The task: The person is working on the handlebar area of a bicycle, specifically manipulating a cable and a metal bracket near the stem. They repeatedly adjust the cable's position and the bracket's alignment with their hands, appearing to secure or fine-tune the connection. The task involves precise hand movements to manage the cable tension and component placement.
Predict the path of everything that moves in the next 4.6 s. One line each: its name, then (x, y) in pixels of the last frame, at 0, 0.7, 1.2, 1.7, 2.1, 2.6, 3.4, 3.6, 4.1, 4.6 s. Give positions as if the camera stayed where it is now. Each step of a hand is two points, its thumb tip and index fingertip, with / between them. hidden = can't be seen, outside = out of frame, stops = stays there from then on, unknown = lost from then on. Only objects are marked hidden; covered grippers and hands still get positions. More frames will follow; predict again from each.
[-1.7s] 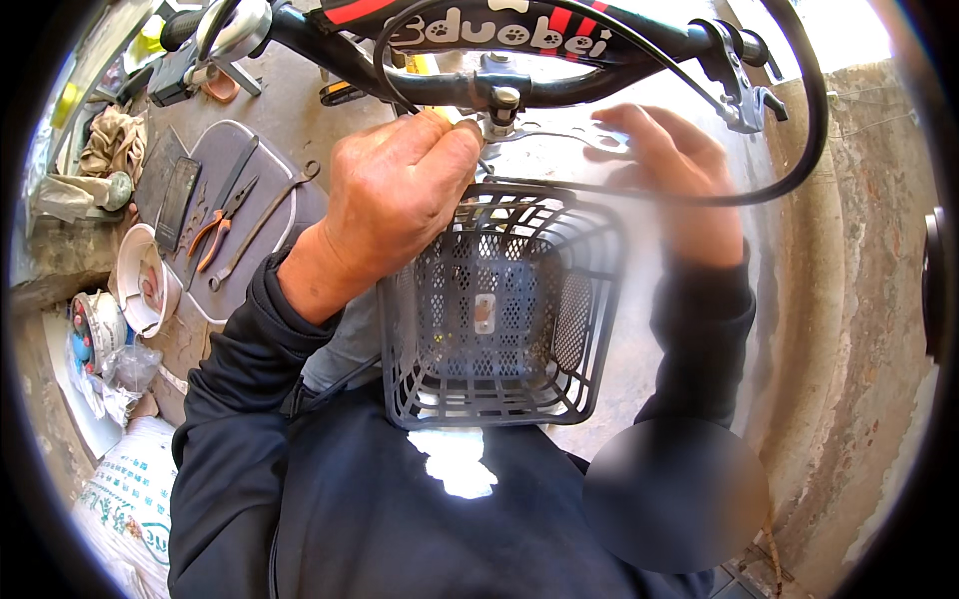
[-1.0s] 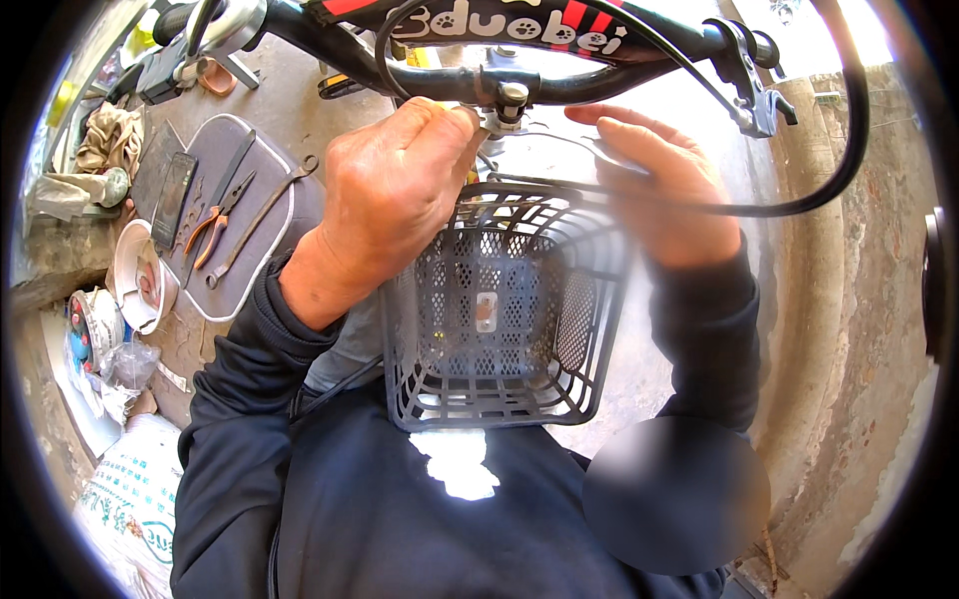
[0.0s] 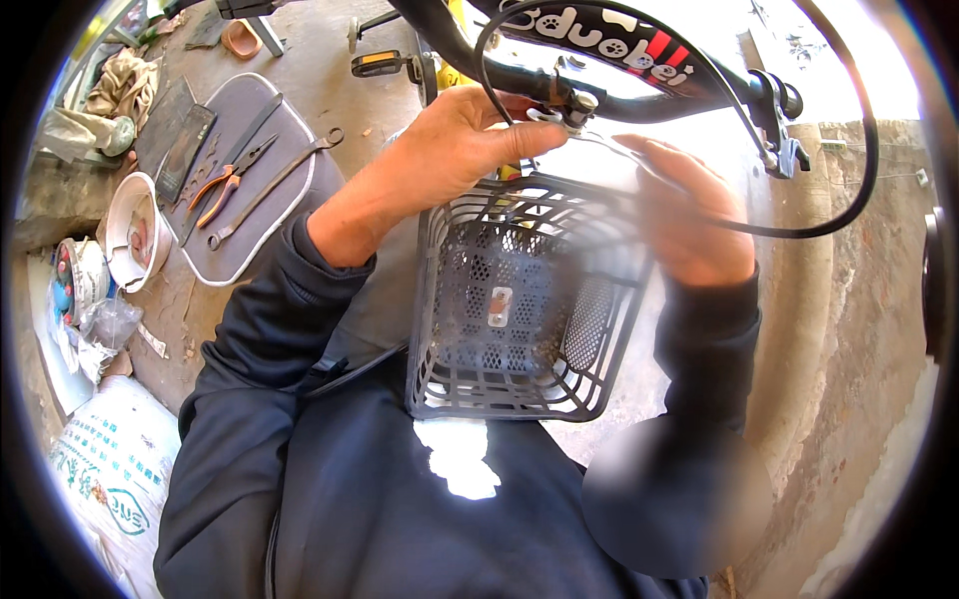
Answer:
flat silver multi-hole wrench: (611, 145) (600, 148) (591, 164) (589, 163) (587, 162) (586, 147) (583, 143) (582, 141) stops
left hand: (557, 140)/(560, 122) (555, 127)/(564, 117) (527, 124)/(539, 105) (517, 149)/(508, 142) (530, 167)/(523, 153) (527, 148)/(529, 141) (549, 151)/(542, 148) (550, 151)/(545, 150) stops
right hand: (662, 148)/(622, 137) (665, 169)/(629, 154) (662, 184)/(633, 164) (663, 202)/(656, 176) (637, 176)/(628, 153) (634, 166)/(636, 141) (619, 157)/(622, 137) (620, 152)/(625, 130) (615, 145)/(624, 129) (621, 135)/(626, 118)

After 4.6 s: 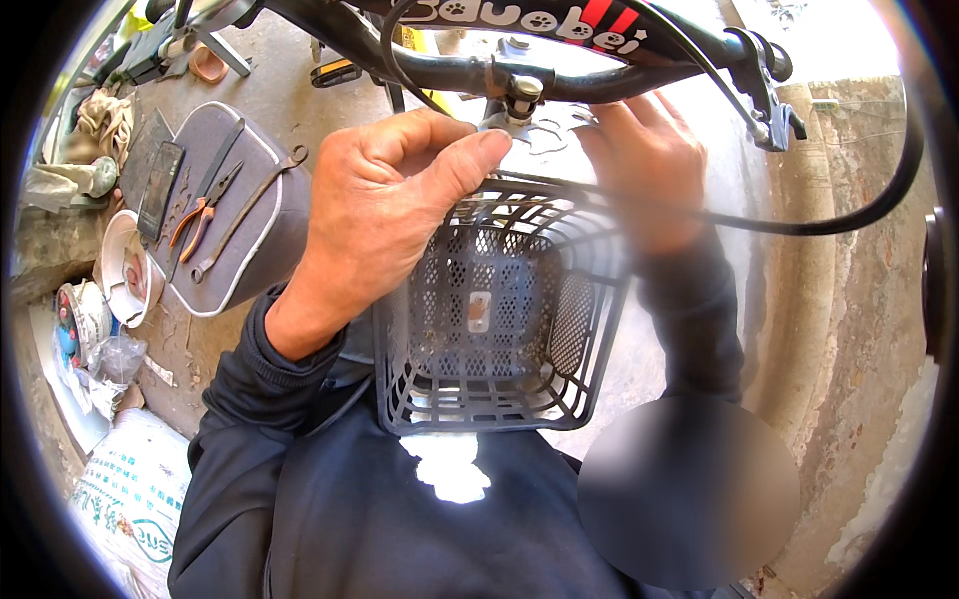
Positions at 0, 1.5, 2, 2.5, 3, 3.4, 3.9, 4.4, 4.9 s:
flat silver multi-hole wrench: (542, 126) (544, 130) (554, 134) (552, 140) (553, 143) (556, 142) (552, 148) (556, 148) (539, 154)
left hand: (497, 146)/(494, 155) (494, 151)/(492, 159) (476, 137)/(481, 151) (462, 125)/(474, 139) (453, 115)/(473, 132) (447, 119)/(462, 133) (433, 154)/(436, 125) (452, 136)/(464, 148) (451, 143)/(460, 150)
right hand: (586, 118)/(588, 98) (567, 137)/(573, 103) (592, 147)/(582, 127) (591, 149)/(609, 131) (599, 164)/(614, 141) (616, 181)/(612, 147) (619, 207)/(610, 161) (624, 207)/(615, 165) (620, 188)/(617, 117)

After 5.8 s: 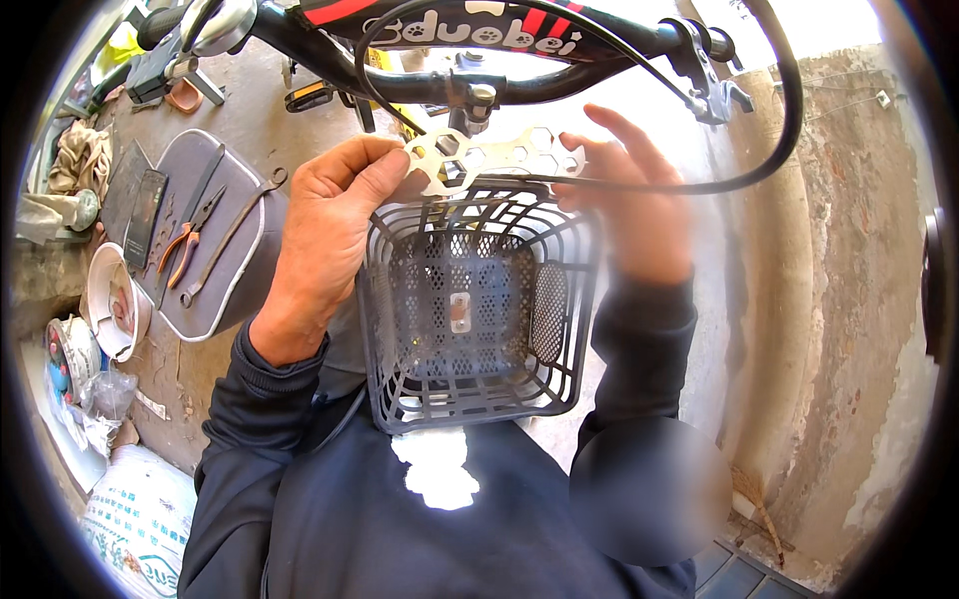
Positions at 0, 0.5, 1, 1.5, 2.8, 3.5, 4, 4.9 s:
flat silver multi-hole wrench: (494, 157) (493, 150) (488, 147) (495, 152) (512, 157) (506, 152) (496, 134) (491, 136)
left hand: (396, 156)/(413, 154) (391, 150)/(407, 149) (384, 152)/(400, 153) (396, 156)/(412, 154) (435, 183)/(442, 171) (437, 174)/(443, 169) (440, 165)/(445, 170) (437, 179)/(433, 182)
right hand: (613, 145)/(589, 114) (604, 141)/(580, 118) (583, 159)/(570, 113) (580, 135)/(559, 113) (592, 134)/(569, 113) (581, 115)/(559, 100) (555, 98)/(549, 105) (547, 79)/(543, 116)

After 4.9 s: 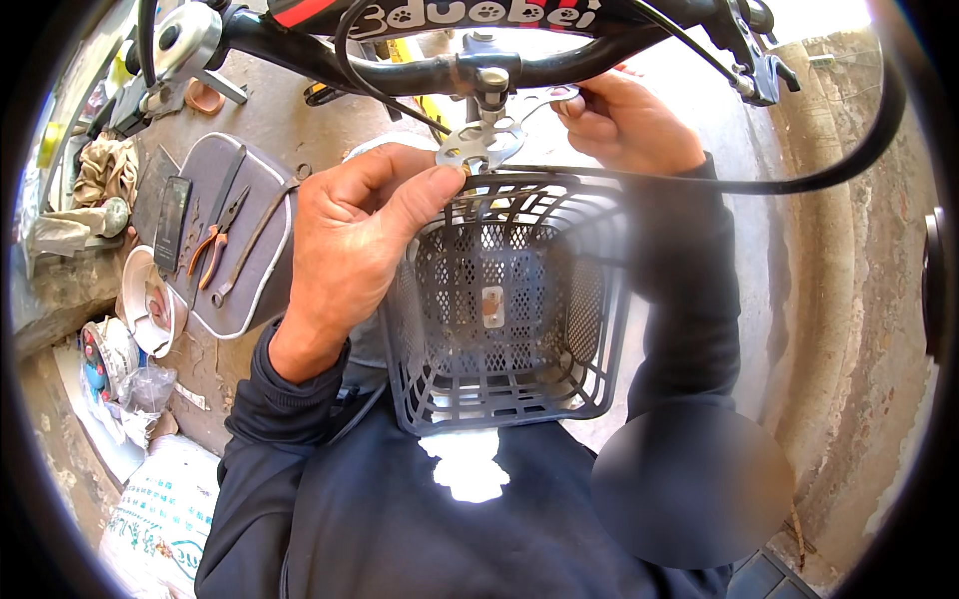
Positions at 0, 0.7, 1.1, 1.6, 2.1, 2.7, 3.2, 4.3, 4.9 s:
flat silver multi-hole wrench: (512, 123) (505, 121) (514, 127) (526, 118) (544, 109) (548, 107) (544, 104) (547, 118) (547, 126)
left hand: (452, 176)/(450, 177) (451, 171)/(454, 168) (474, 184)/(462, 179) (473, 165)/(473, 156) (467, 156)/(476, 159) (472, 164)/(476, 161) (472, 153)/(478, 157) (455, 143)/(468, 132) (458, 141)/(467, 137)
right hand: (571, 56)/(570, 97) (554, 70)/(544, 82) (555, 69)/(541, 81) (576, 63)/(563, 71) (617, 64)/(598, 67) (621, 58)/(602, 62) (609, 55)/(593, 66) (638, 94)/(594, 87) (654, 103)/(605, 90)

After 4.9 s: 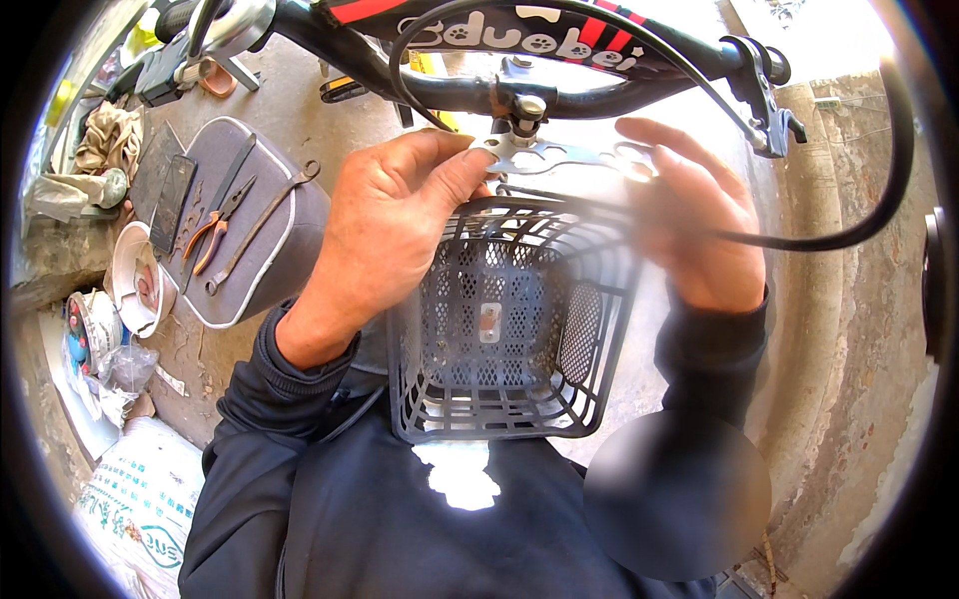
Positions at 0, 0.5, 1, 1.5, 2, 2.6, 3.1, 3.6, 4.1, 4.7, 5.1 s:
flat silver multi-hole wrench: (569, 156) (566, 146) (564, 151) (560, 159) (541, 157) (538, 142) stops
left hand: (484, 160)/(490, 156) (495, 183)/(490, 169) (475, 184)/(475, 169) (477, 181)/(483, 167) (457, 174)/(463, 176) (445, 161)/(457, 170) (444, 152)/(465, 176) (439, 147)/(459, 163) (436, 139)/(461, 155) (424, 126)/(454, 146) (444, 145)/(463, 147)
right hand: (672, 146)/(626, 127) (637, 118)/(620, 117) (650, 125)/(630, 112) (648, 154)/(621, 117) (635, 146)/(606, 120) (634, 122)/(608, 110) (638, 127)/(611, 104) (647, 130)/(624, 103) (644, 134)/(614, 106) (642, 140)/(609, 106) (644, 147)/(613, 108)

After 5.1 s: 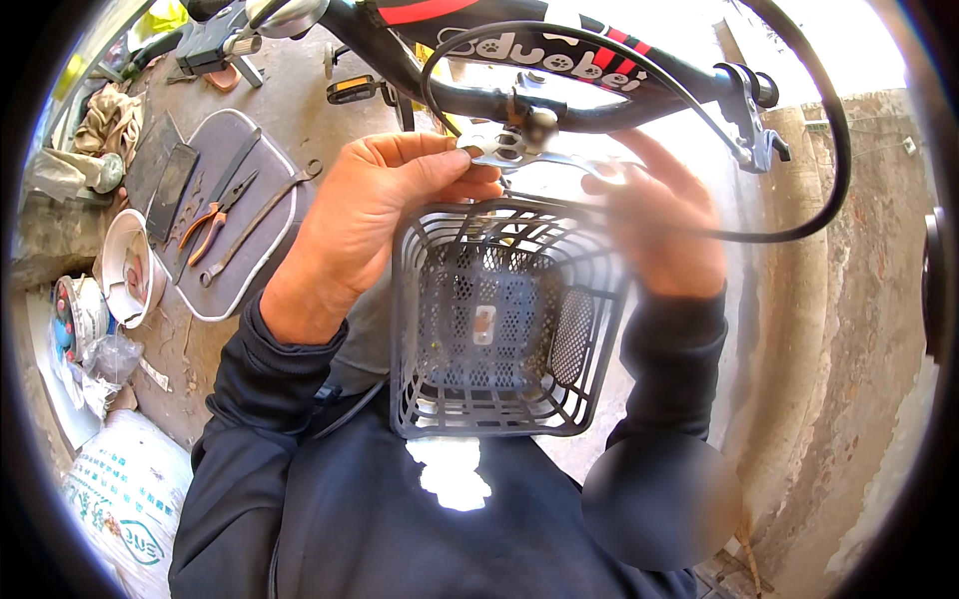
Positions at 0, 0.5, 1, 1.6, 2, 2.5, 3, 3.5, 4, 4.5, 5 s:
flat silver multi-hole wrench: (545, 156) (539, 155) (540, 151) (600, 161) (658, 201) (590, 186) (581, 189) (553, 163) (530, 149) (537, 144) (542, 151)
left hand: (456, 149)/(471, 153) (469, 171)/(479, 177) (457, 156)/(470, 158) (468, 173)/(478, 174) (488, 184)/(499, 172) (531, 188)/(529, 168) (553, 178)/(553, 164) (487, 174)/(490, 155) (466, 155)/(481, 136) stops
right hand: (639, 161)/(611, 125) (623, 149)/(600, 126) (640, 161)/(612, 130) (664, 179)/(656, 151) (697, 173)/(692, 148) (584, 166)/(585, 151) (597, 188)/(596, 164) (594, 174)/(587, 158) (577, 162)/(574, 146) (588, 160)/(594, 142) (603, 181)/(610, 161)

